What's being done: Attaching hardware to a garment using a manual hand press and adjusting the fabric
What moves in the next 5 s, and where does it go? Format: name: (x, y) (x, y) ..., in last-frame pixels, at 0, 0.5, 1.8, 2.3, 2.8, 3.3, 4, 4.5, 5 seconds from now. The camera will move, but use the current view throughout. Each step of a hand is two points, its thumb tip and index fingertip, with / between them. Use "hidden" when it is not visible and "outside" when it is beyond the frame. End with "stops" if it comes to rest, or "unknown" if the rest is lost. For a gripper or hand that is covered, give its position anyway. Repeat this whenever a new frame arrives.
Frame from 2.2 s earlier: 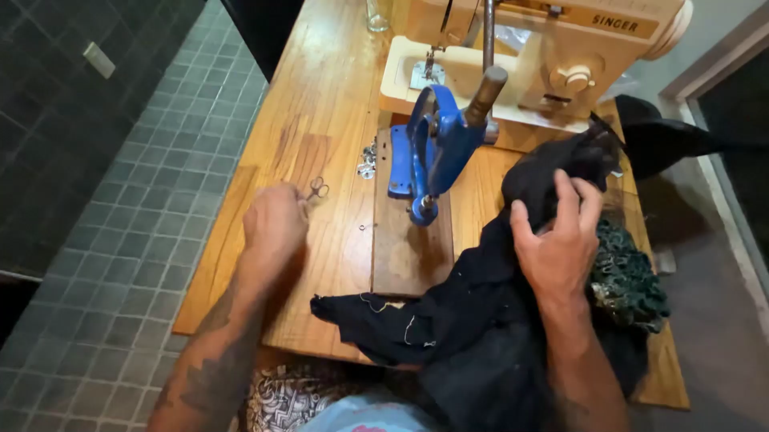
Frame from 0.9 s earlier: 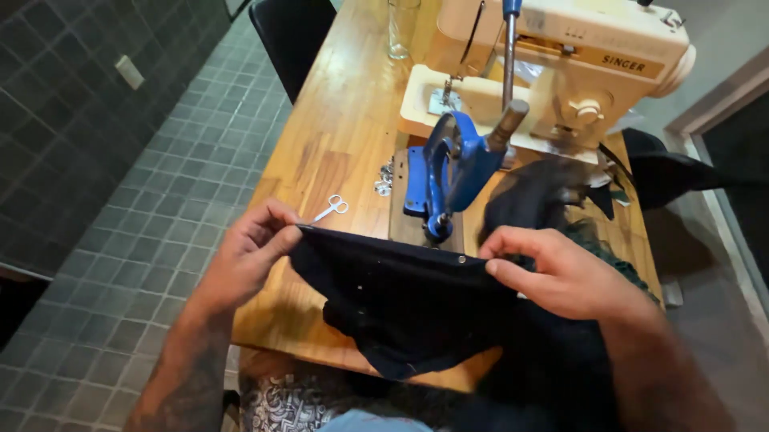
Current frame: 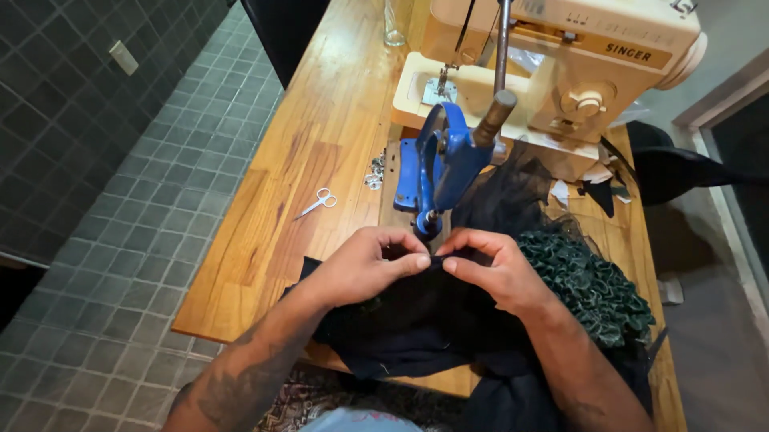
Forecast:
black garment with tulle and green ruffles: (445, 318) (444, 318) (438, 295) stops
left hand: (427, 263)/(428, 257) (424, 254)/(424, 256) (419, 215)/(419, 216) (421, 219)/(420, 221) (434, 224)/(430, 213) (435, 219)/(428, 210) (435, 217)/(423, 221) stops
right hand: (443, 267)/(440, 254) (442, 271)/(440, 256) (455, 219)/(450, 216) (471, 204)/(457, 212) (454, 224)/(450, 220) (456, 223)/(451, 219) (474, 191)/(452, 209) (442, 220)/(449, 223) (458, 207)/(451, 209)

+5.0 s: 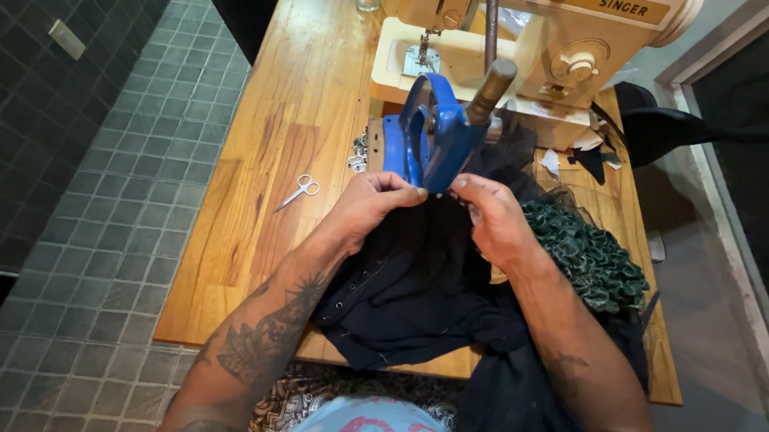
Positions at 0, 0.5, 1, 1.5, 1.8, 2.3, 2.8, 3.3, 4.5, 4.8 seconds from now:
black garment with tulle and green ruffles: (435, 286) (433, 285) (434, 287) (432, 286) (433, 286) (434, 285) (434, 288) (433, 287) (438, 317) (435, 315)
left hand: (424, 198)/(416, 198) (417, 196)/(413, 195) (418, 200)/(415, 197) (420, 199)/(416, 194) (425, 197)/(421, 190) (433, 199)/(427, 185) (435, 199)/(431, 186) (430, 201)/(429, 189) (379, 305)/(386, 294) (358, 364)/(382, 342)
right hand: (449, 185)/(441, 188) (442, 198)/(443, 187) (432, 197)/(433, 191) (428, 199)/(438, 194) (430, 193)/(432, 193) (432, 189)/(431, 189) (434, 190)/(436, 193) (427, 199)/(436, 200) (427, 278)/(433, 282) (440, 295)/(449, 286)

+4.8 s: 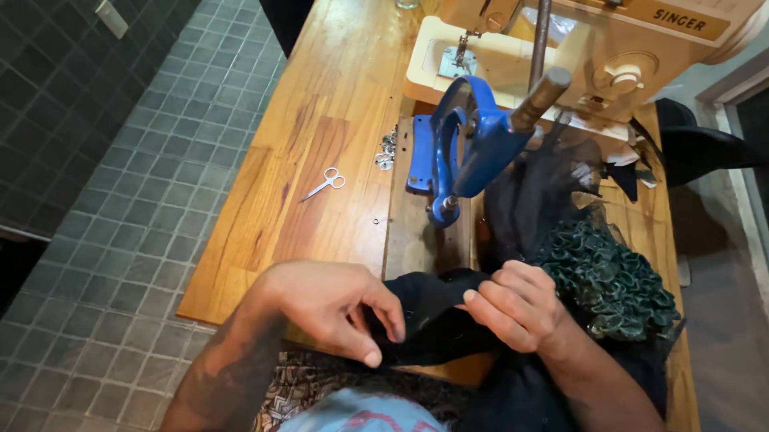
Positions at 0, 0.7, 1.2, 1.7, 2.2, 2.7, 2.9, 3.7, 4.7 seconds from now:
black garment with tulle and green ruffles: (454, 322) (483, 338) (480, 346) (468, 343) (470, 338) (469, 335) (471, 338) (481, 344) (481, 338)
small metal snap fastener: hidden hidden hidden hidden (375, 161) (387, 159) (443, 191) (457, 200) hidden
left hand: (374, 363)/(398, 343) (452, 326)/(460, 316) (433, 299)/(448, 292) (384, 168)/(387, 162) (370, 167)/(375, 157) (387, 162)/(385, 154) (443, 195)/(444, 182) (454, 205)/(460, 192) (441, 199)/(434, 193)
right hand: (461, 302)/(471, 295) (517, 326)/(518, 332) (512, 340)/(513, 345) (491, 314)/(499, 305) (489, 304)/(493, 297) (487, 301)/(493, 294) (486, 301)/(492, 292) (493, 300)/(495, 293) (491, 292)/(497, 287)

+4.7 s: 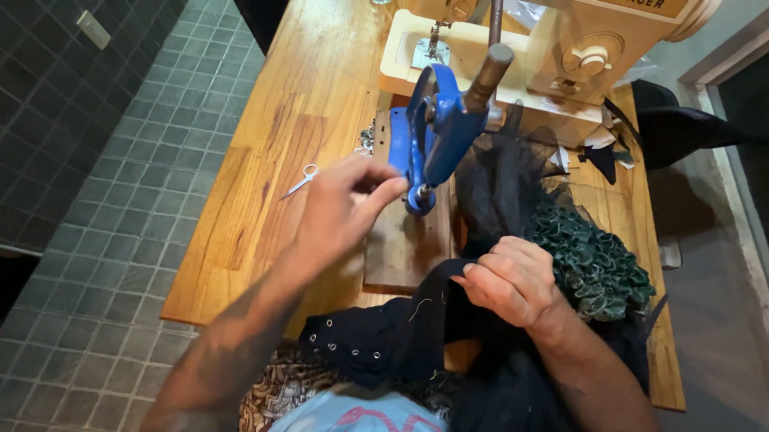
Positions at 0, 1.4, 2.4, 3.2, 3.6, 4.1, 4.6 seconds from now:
black garment with tulle and green ruffles: (451, 318) (432, 293) (429, 292) (435, 292) (434, 292) (408, 295) (439, 283)
left hand: (407, 185)/(401, 179) (415, 194)/(410, 193) (420, 190)/(412, 193) (416, 193)/(405, 198) (416, 191)/(415, 168) (411, 195)/(431, 195) (414, 195)/(432, 192)
right hand: (459, 273)/(465, 267) (421, 195)/(439, 194) (425, 195)/(430, 193) (435, 202)/(437, 203) (430, 200)/(437, 194) (424, 226)/(441, 220) (283, 201)/(287, 202)

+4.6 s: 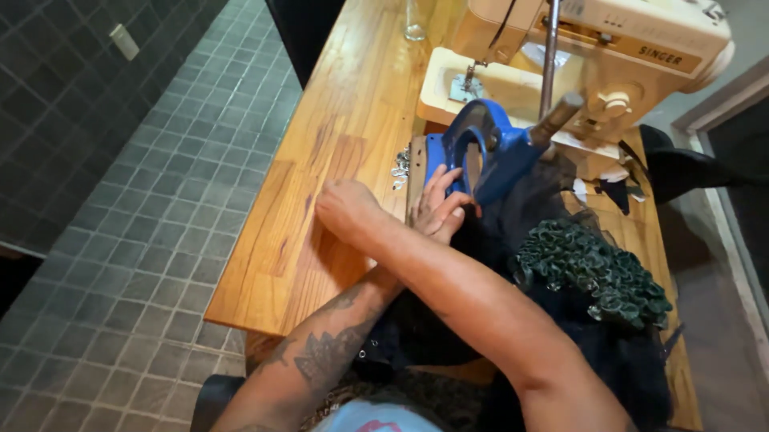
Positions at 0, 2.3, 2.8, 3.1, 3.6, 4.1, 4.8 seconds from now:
small silver scissors: hidden hidden (502, 243) (498, 229) stops
right hand: (327, 209)/(330, 211) (419, 426)/(401, 412) (507, 231)/(485, 225) (506, 220)/(484, 214) (507, 209)/(484, 211) (502, 216)/(481, 212) (500, 220)/(478, 213)

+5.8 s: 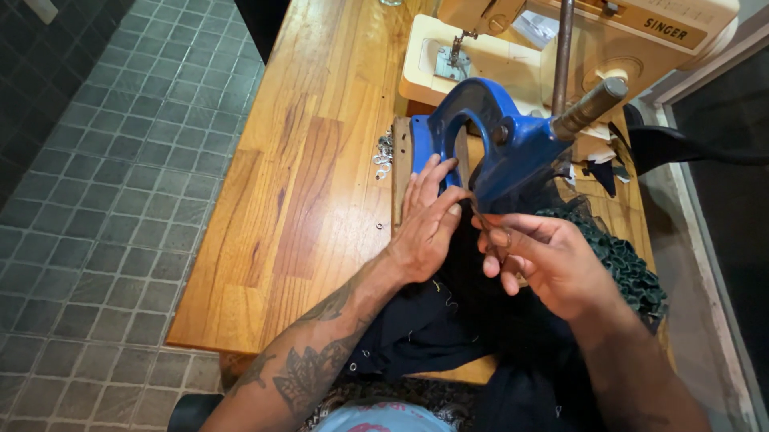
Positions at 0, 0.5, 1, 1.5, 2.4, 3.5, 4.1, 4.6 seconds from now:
small silver scissors: (490, 230) (473, 239) (482, 230) (499, 228) (482, 256) (491, 259) stops
left hand: (456, 209)/(473, 202) (456, 210)/(473, 202) (456, 209)/(471, 202) (454, 208)/(473, 206) (454, 208)/(468, 206) (470, 198)/(471, 209) stops
right hand: (496, 235)/(480, 222) (475, 257)/(470, 229) (482, 251)/(480, 224) (498, 249)/(487, 208) (484, 229)/(475, 216) (498, 229)/(483, 219) (486, 215)/(482, 217) (486, 213)/(483, 213)

